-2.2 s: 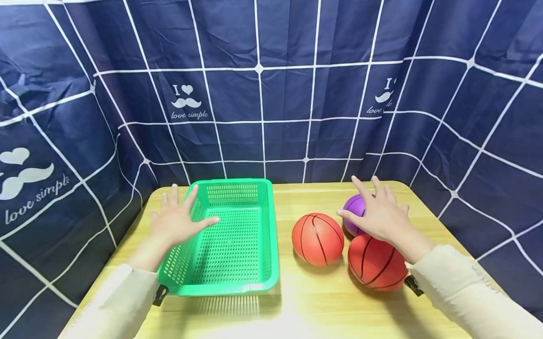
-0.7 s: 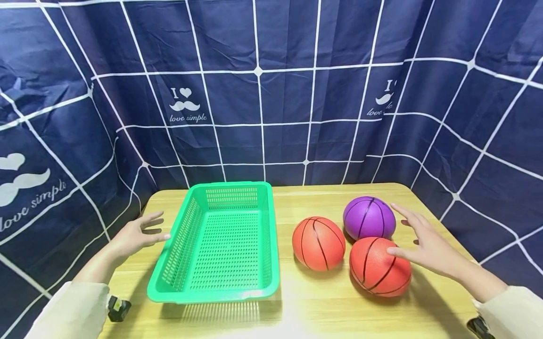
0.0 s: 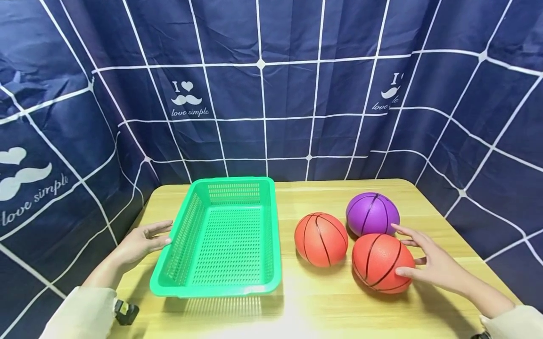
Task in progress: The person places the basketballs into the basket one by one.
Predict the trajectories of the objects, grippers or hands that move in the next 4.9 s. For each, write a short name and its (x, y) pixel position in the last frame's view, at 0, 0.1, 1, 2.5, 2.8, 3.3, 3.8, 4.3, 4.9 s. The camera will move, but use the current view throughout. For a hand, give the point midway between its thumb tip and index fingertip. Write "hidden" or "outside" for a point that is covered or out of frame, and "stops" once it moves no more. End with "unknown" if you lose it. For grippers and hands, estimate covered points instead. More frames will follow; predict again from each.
orange basketball: (384, 264) (384, 264) (387, 266) (313, 200) (289, 195) (253, 188) (226, 187) (214, 191) (218, 194)
right hand: (404, 250) (403, 252) (405, 258) (332, 190) (306, 184) (268, 176) (237, 176) (223, 181) (226, 185)

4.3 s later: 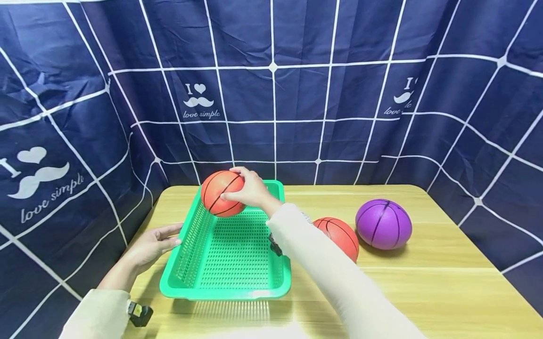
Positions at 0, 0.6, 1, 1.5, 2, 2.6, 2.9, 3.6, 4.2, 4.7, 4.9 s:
orange basketball: (224, 193) (227, 196) (225, 203) (224, 209) stops
orange basketball: (334, 240) (334, 240) (334, 240) (334, 240) (334, 240) (334, 240) (334, 240) (334, 240) (334, 240) (334, 240) (339, 253)
right hand: (233, 183) (236, 187) (233, 193) (231, 199) (234, 185) (242, 180) (256, 188) (301, 200) (333, 214) (344, 234) (345, 240)

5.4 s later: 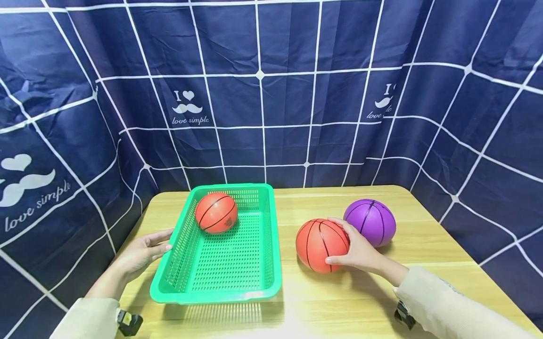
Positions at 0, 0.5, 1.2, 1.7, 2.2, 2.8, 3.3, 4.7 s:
orange basketball: (322, 246) (317, 235) (282, 211) (245, 219) (213, 232) (200, 254) (203, 264) (210, 262)
right hand: (336, 241) (331, 229) (297, 204) (257, 212) (223, 223) (203, 246) (205, 258) (242, 208)

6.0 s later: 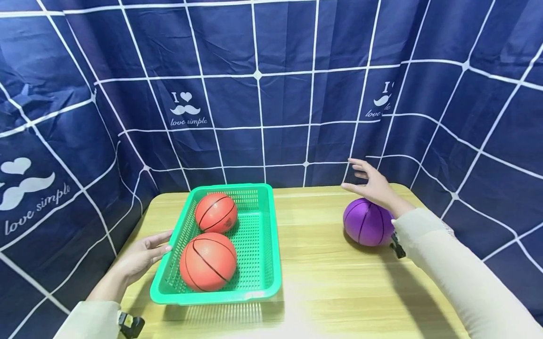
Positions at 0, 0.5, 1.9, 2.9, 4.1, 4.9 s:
purple basketball: (370, 222) (370, 222) (365, 217) (315, 182) (244, 203) (243, 217)
right hand: (354, 173) (380, 189) (383, 209) (333, 174) (257, 198) (254, 213)

